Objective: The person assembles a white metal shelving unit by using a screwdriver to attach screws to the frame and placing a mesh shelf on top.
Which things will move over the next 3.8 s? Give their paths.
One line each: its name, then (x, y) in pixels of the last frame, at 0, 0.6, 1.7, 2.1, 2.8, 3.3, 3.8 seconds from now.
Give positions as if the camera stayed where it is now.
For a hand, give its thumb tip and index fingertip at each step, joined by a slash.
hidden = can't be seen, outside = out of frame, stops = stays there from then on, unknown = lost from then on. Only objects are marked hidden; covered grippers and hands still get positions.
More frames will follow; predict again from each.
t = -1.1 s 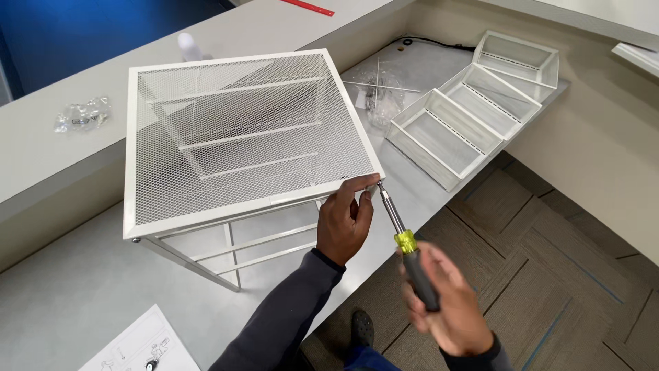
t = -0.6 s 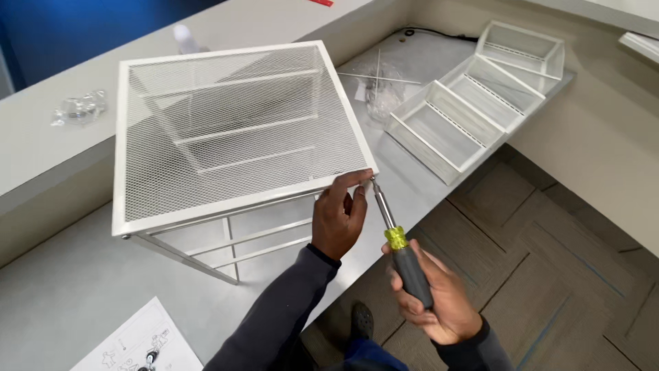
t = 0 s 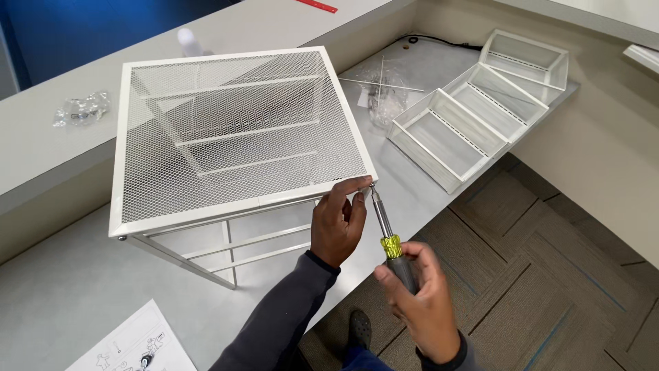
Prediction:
right hand: (390, 264)/(385, 257) (395, 264)/(374, 253) (395, 258)/(362, 242) (408, 256)/(367, 255) (375, 274)/(389, 252) (386, 274)/(402, 252) (391, 268)/(398, 253)

